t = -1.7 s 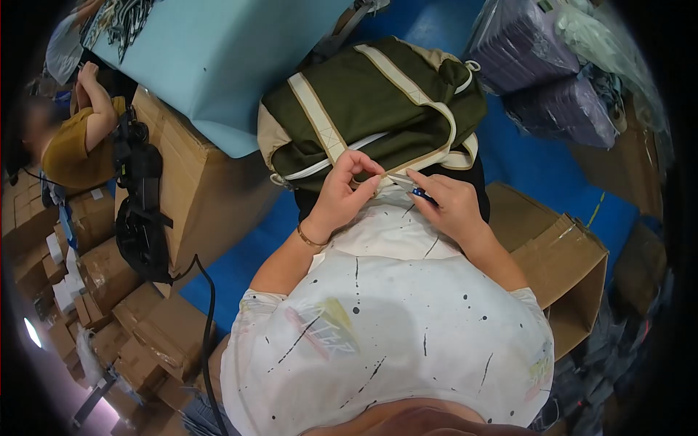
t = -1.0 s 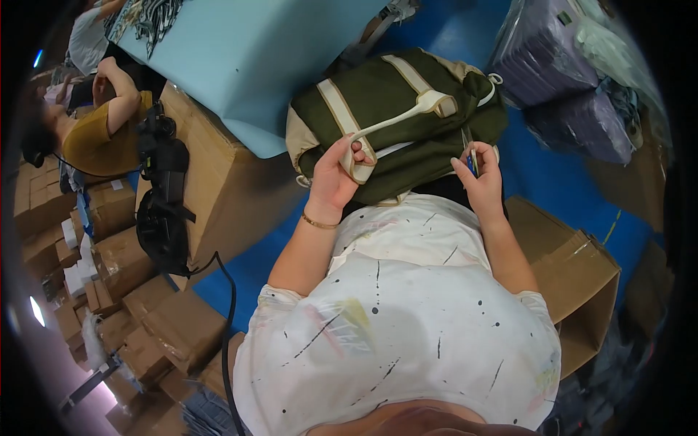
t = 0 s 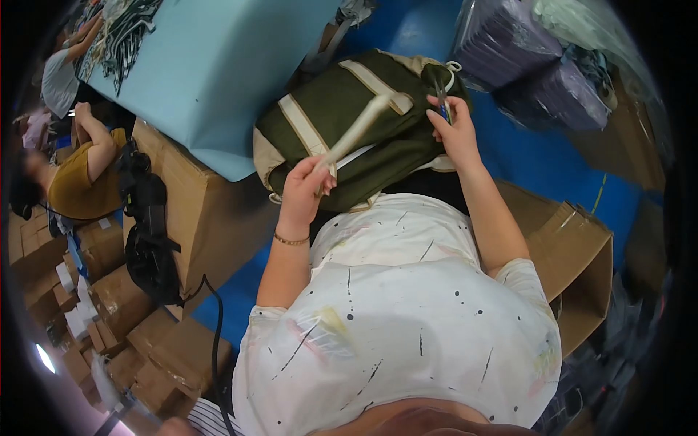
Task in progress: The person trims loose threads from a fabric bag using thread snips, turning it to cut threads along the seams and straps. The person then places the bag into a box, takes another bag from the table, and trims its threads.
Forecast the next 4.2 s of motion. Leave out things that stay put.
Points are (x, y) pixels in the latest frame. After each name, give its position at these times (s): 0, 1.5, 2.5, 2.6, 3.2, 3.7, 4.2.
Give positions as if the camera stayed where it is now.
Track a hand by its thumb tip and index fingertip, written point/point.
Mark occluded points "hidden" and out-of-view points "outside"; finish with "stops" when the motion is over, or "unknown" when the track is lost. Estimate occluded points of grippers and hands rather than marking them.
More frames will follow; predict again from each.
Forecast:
blue-handled thread snips: (444, 106) (421, 187) (437, 131) (441, 133) (419, 152) (421, 143) (420, 142)
left hand: (323, 168)/(331, 161) (404, 152)/(400, 156) (390, 153)/(389, 142) (392, 155)/(391, 143) stops
right hand: (430, 112)/(439, 103) (405, 204)/(414, 189) (426, 136)/(433, 123) (431, 139)/(439, 126) (408, 157)/(414, 137) (423, 155)/(418, 127) (424, 152)/(416, 125)

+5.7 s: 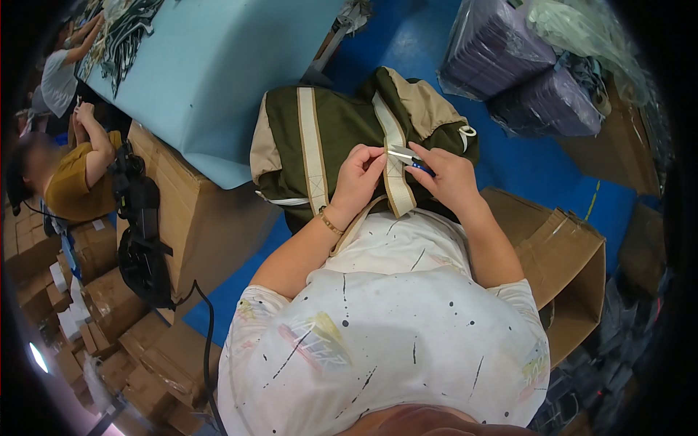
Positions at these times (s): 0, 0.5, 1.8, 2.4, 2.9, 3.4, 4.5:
olive green duffel bag with cream straps: (360, 137) (359, 137) (359, 137) (360, 136) (362, 137) (343, 151) (335, 146)
blue-handled thread snips: (411, 160) (410, 161) (413, 166) (411, 165) (425, 160) (446, 149) (459, 111)
right hand: (411, 171)/(414, 145) (409, 171)/(411, 149) (410, 174)/(413, 155) (410, 173)/(412, 156) (420, 169)/(420, 168) (422, 160)/(435, 154) (437, 116)/(444, 116)

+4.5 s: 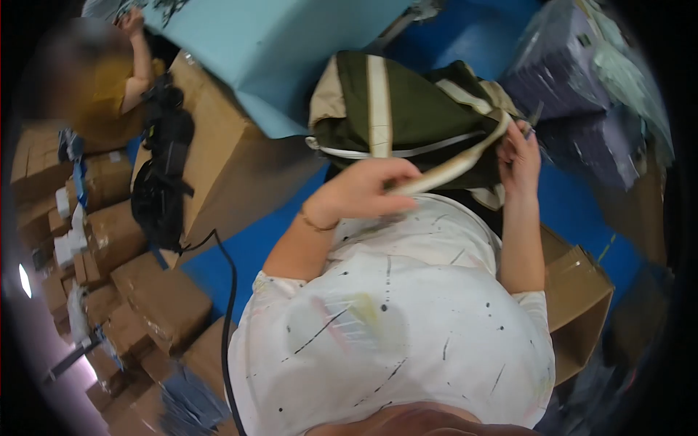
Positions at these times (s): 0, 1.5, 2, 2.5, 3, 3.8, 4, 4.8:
olive green duffel bag with cream straps: (412, 120) (430, 127) (433, 123) (443, 134) (444, 127) stops
blue-handled thread snips: (531, 124) (541, 151) (533, 160) (542, 167) (560, 160) (560, 165) (563, 165) (433, 150)
left hand: (411, 208)/(417, 186) (342, 94)/(336, 80) (393, 147)/(400, 127) (359, 92)/(357, 96) (347, 81)/(349, 84) (398, 159)/(395, 146) (391, 155)/(389, 149) (402, 169)/(404, 161)
right hand: (511, 123)/(516, 125) (525, 149)/(528, 143) (522, 158)/(528, 156) (524, 162)/(533, 160) (539, 154)/(548, 150) (542, 158)/(551, 154) (544, 158)/(552, 154) (432, 161)/(442, 149)

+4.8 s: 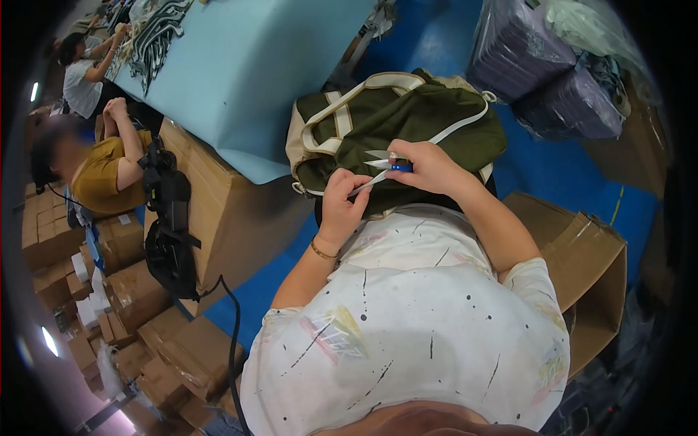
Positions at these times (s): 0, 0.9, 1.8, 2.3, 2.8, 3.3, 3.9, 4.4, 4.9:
olive green duffel bag with cream straps: (397, 136) (391, 133) (389, 138) (391, 135) (389, 138) (385, 138) (382, 141) stops
blue-handled thread snips: (393, 163) (415, 143) (424, 176) (415, 187) (438, 166) (424, 173) (410, 181) (393, 195) (390, 195)
left hand: (369, 188)/(369, 181) (383, 187)/(379, 177) (388, 174)/(386, 173) (390, 175)/(387, 175) (330, 156)/(333, 157) (363, 180)/(354, 176) (367, 190)/(367, 187) (361, 186)/(362, 184) (356, 185)/(358, 182)
right hand: (395, 174)/(400, 161) (398, 161)/(411, 153) (426, 187)/(423, 167) (418, 197)/(418, 186) (436, 178)/(436, 161) (416, 185)/(421, 173) (409, 194)/(407, 169) (397, 204)/(396, 186) (393, 203)/(394, 190)

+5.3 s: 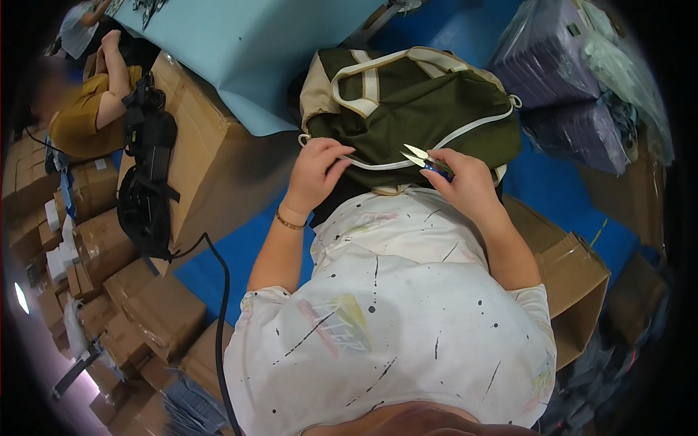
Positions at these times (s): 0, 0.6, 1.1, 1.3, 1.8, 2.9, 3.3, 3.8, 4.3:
blue-handled thread snips: (426, 162) (413, 166) (384, 169) (383, 164) (391, 161) (503, 147) (504, 145) (476, 140) (386, 169)
left hand: (347, 160)/(350, 149) (355, 159)/(354, 157) (357, 154)/(354, 152) (355, 153)/(353, 150) (332, 137)/(328, 136) (340, 162)/(334, 158) (343, 158)/(343, 150) (351, 160)/(354, 157) (350, 158)/(354, 156)
right hand: (427, 173)/(432, 156) (414, 179)/(416, 153) (388, 179)/(393, 164) (385, 175)/(391, 164) (390, 168)/(393, 158) (487, 145)/(496, 146) (488, 145)/(496, 147) (463, 147)/(472, 137) (392, 178)/(395, 162)

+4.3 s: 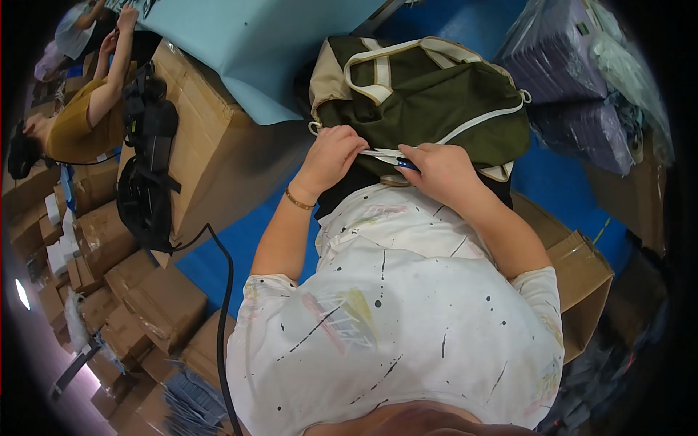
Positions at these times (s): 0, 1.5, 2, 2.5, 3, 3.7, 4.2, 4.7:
blue-handled thread snips: (397, 160) (394, 156) (385, 151) (409, 141) (423, 153) (437, 142) (409, 171) (409, 173)
left hand: (360, 147)/(364, 145) (352, 138)/(355, 134) (354, 139)/(356, 135) (309, 124)/(305, 119) (343, 144)/(342, 139) (383, 158)/(382, 150) (381, 159)/(389, 150) (381, 160)/(389, 151)
right hand: (404, 169)/(407, 153) (395, 168)/(396, 143) (383, 159)/(393, 150) (407, 151)/(412, 137) (425, 159)/(426, 144) (441, 153)/(441, 133) (423, 186)/(416, 165) (424, 186)/(414, 166)

